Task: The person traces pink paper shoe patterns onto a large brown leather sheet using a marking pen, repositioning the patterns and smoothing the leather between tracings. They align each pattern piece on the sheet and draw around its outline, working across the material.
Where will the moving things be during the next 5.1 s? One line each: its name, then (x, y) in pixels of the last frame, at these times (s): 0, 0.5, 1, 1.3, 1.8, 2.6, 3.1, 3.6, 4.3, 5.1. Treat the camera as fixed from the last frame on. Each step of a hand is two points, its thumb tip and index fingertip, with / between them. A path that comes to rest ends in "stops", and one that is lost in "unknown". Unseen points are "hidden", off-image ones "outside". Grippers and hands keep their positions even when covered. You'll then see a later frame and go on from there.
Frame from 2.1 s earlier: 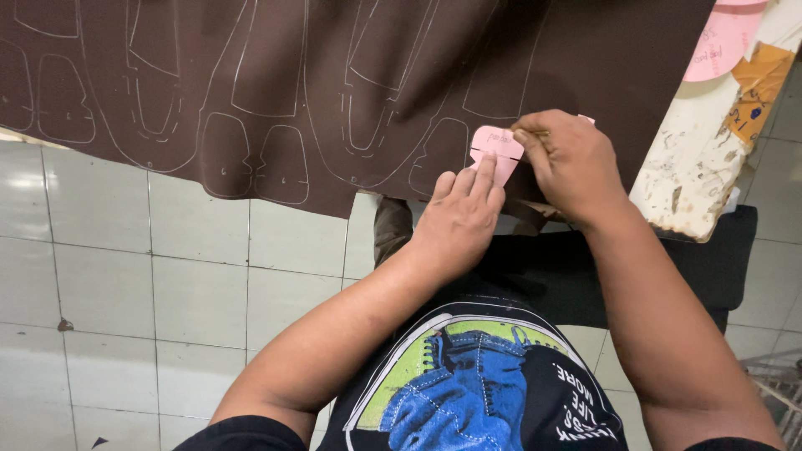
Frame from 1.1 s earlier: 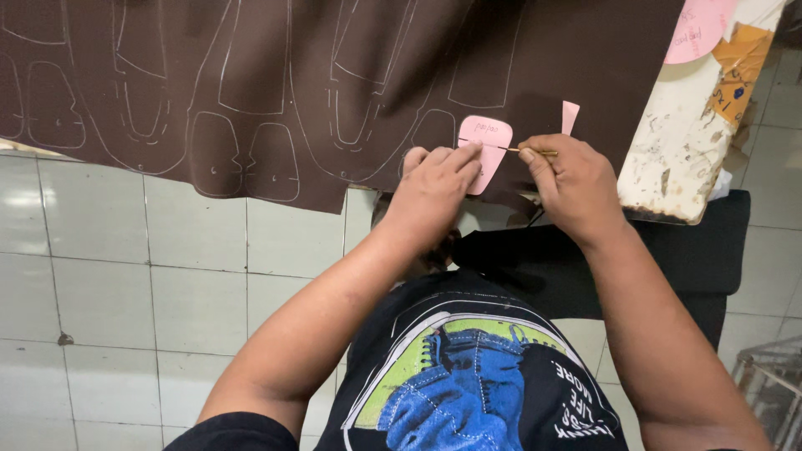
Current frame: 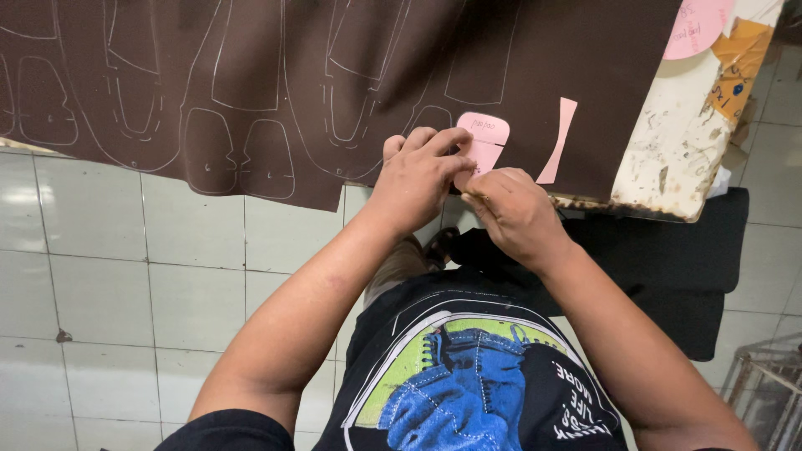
rounded notched pink paper pattern: (481, 147) (481, 149) (480, 146) (480, 146) (469, 162) (481, 122) (481, 130) (411, 121) (450, 161) hidden
thin gold marking pen: (470, 194) (522, 157) (502, 150) (491, 146) (474, 139) (474, 146) (566, 121) (531, 140) (560, 139) (466, 148)
large brown leather sheet: (333, 79) (333, 79) (312, 30) (296, 21) stops
left hand: (451, 180)/(470, 170) (446, 195)/(471, 169) (428, 195)/(445, 159) (389, 208)/(396, 187) (443, 213)/(462, 188) (441, 213)/(459, 189) (488, 199)/(507, 161) (437, 186)/(446, 140) (449, 199)/(433, 138) (462, 222)/(485, 199)
right hand: (464, 199)/(469, 191) (516, 150)/(513, 150) (595, 86)/(600, 66) (583, 85)/(585, 86) (467, 145)/(460, 137) (460, 153)/(458, 148) (540, 115)/(545, 107) (508, 142)/(511, 135) (532, 138)/(535, 133) (453, 154)/(448, 150)

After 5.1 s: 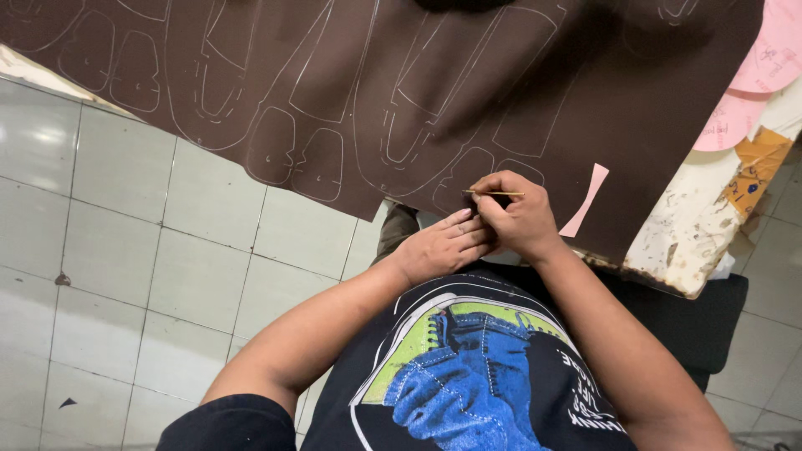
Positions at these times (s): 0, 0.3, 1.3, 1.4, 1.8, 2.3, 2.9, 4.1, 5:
rounded notched pink paper pattern: hidden hidden (567, 211) (595, 204) (609, 191) (610, 192) (607, 195) (231, 125) (351, 121)
large brown leather sheet: (382, 75) (382, 75) (382, 75) (382, 75) (382, 75) (382, 75) (364, 29) (379, 49) (379, 49)
left hand: (475, 258)/(501, 241) (475, 257)/(501, 240) (475, 250)/(491, 208) (476, 245)/(489, 205) (353, 171)/(328, 135) (163, 85)/(105, 58) (174, 72)/(105, 52) (214, 136)/(211, 115) (344, 131)/(310, 71)
right hand: (480, 196)/(477, 191) (480, 197)/(476, 190) (590, 205)/(587, 194) (618, 194)/(619, 184) (630, 182)/(643, 172) (627, 183)/(634, 175) (632, 175)/(652, 160) (497, 205)/(493, 193) (536, 200)/(531, 191)

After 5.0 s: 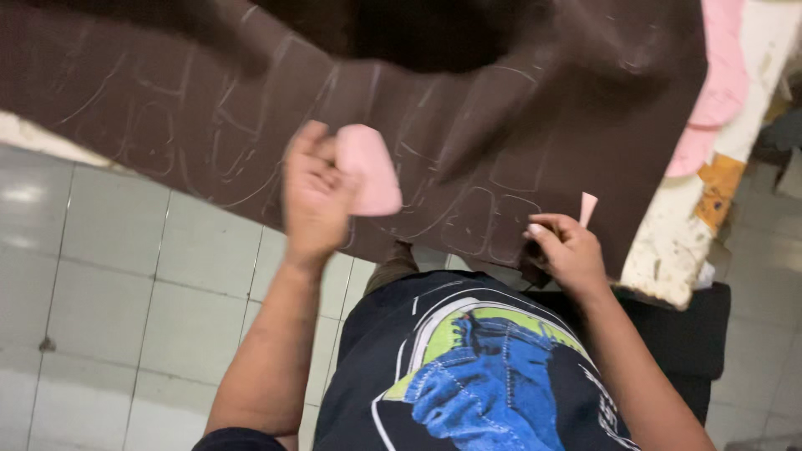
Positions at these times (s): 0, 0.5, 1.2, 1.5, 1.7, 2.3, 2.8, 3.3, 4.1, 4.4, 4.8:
rounded notched pink paper pattern: (367, 172) (557, 229) (548, 233) (548, 234) (550, 234) (550, 233) stops
thin gold marking pen: hidden (585, 241) (579, 250) (582, 252) (586, 253) (581, 251) (581, 256) (580, 265) (580, 256) (579, 253) (584, 251)
large brown leather sheet: (370, 106) (370, 106) (370, 106) (370, 106) (370, 106) (370, 106) (370, 106) (370, 106) (370, 106) (370, 106) (382, 41)
left hand: (360, 181)/(327, 131) (495, 238)/(505, 200) (478, 231)/(492, 195) (494, 239)/(517, 216) (502, 243)/(518, 216) (514, 252)/(532, 218) (523, 254)/(538, 217) (522, 253)/(529, 226) (523, 253)/(531, 228) (524, 253)/(534, 229) (507, 179)/(523, 153)
right hand: (532, 228)/(526, 220) (555, 237)/(555, 224) (551, 239)/(560, 231) (554, 236)/(563, 233) (560, 235)/(565, 235) (560, 236)/(565, 237) (561, 239)/(568, 239) (557, 253)/(568, 241) (552, 251)/(558, 240) (549, 249)/(557, 238) (558, 240)/(563, 234)

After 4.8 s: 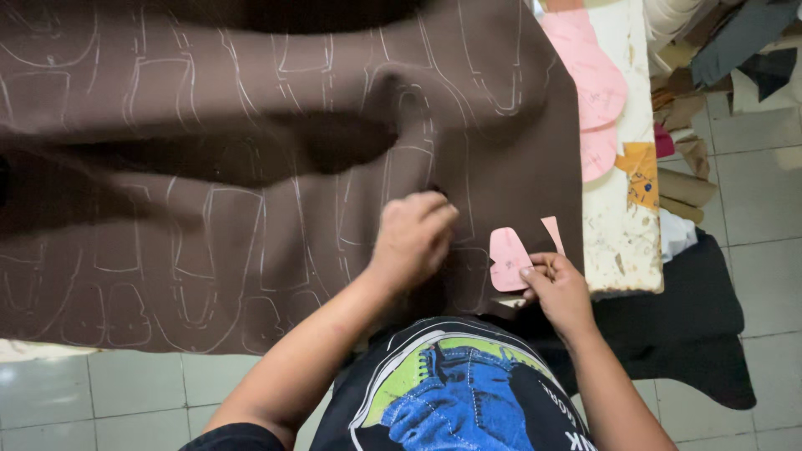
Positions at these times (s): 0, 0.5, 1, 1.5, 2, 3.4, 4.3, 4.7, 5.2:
rounded notched pink paper pattern: (509, 259) (509, 262) (505, 259) (503, 258) (502, 259) (427, 212) stops
narrow hourglass pink paper pattern: (556, 241) (556, 241) (556, 241) (556, 241) (556, 241) (529, 256) (575, 251) stops
thin gold marking pen: (548, 269) hidden hidden hidden hidden (558, 257) (606, 267) stops
large brown leather sheet: (294, 163) (297, 157) (305, 194) stops
left hand: (445, 239)/(450, 213) (382, 226)/(365, 187) (379, 226)/(362, 187) (379, 225)/(361, 187) (377, 224)/(360, 187) (464, 288)/(467, 257) stops
right hand: (520, 267)/(524, 258) (522, 267)/(524, 261) (519, 267)/(522, 261) (518, 268)/(521, 262) (516, 268)/(520, 262) (528, 258)/(531, 262) (576, 253)/(579, 253) stops

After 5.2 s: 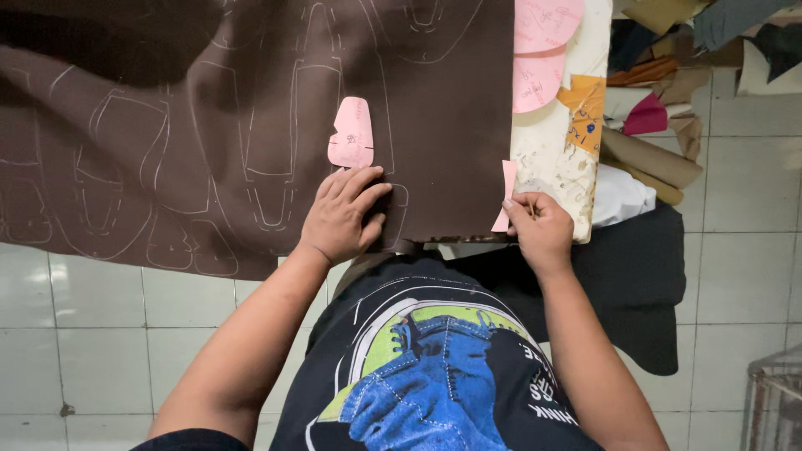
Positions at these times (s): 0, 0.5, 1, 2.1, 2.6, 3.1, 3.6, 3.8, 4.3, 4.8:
thin gold marking pen: (533, 208) (533, 207) (525, 209) (526, 215) (523, 232) (522, 235) (521, 236) (521, 236) (526, 233) (537, 161)
left hand: (381, 218)/(387, 186) (424, 224)/(433, 202) (484, 223)/(489, 178) (485, 217)/(487, 176) (489, 231)/(493, 183) (489, 228)/(496, 182) (492, 230)/(498, 183) (494, 229)/(501, 184) stops
right hand: (504, 197)/(508, 196) (504, 194)/(508, 194) (504, 199)/(508, 189) (501, 215)/(519, 200) (506, 230)/(508, 210) (511, 235)/(502, 213) (510, 236)/(503, 215) (508, 237)/(503, 214) (514, 228)/(510, 210) (521, 147)/(512, 146)

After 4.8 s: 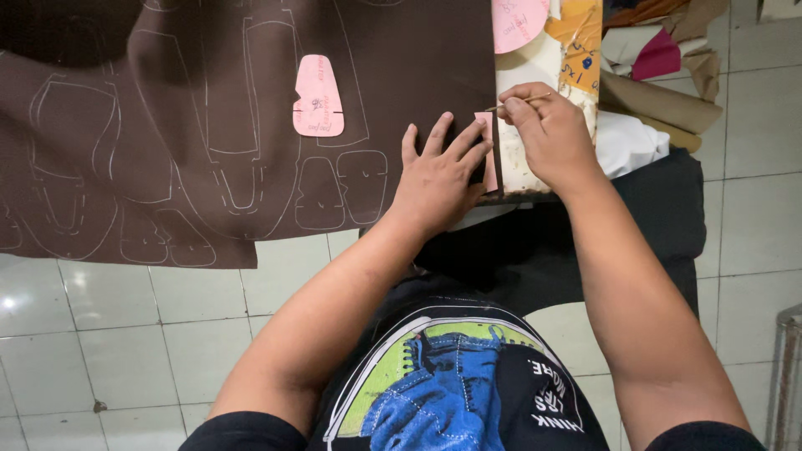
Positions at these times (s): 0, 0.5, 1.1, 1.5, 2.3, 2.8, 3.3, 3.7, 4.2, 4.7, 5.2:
thin gold marking pen: (524, 101) (507, 106) (517, 173) (518, 195) (508, 196) (505, 190) (510, 191) (524, 185) (511, 190) (507, 193) (507, 184)
left hand: (486, 183)/(491, 137) (485, 184)/(490, 139) (481, 183)/(487, 142) (484, 181)/(488, 143) (483, 184)/(486, 147) (475, 170)/(486, 145) (474, 191)/(485, 145) (488, 171)/(487, 146) (489, 165)/(483, 158) (489, 164)/(483, 158) (486, 191)/(484, 145)
right hand: (503, 86)/(495, 87) (486, 92)/(483, 89) (505, 171)/(503, 167) (512, 194)/(508, 189) (500, 197)/(497, 193) (493, 191)/(491, 188) (518, 176)/(512, 181) (519, 179)/(516, 177) (498, 191)/(493, 189) (494, 191)/(492, 188) (501, 181)/(498, 179)

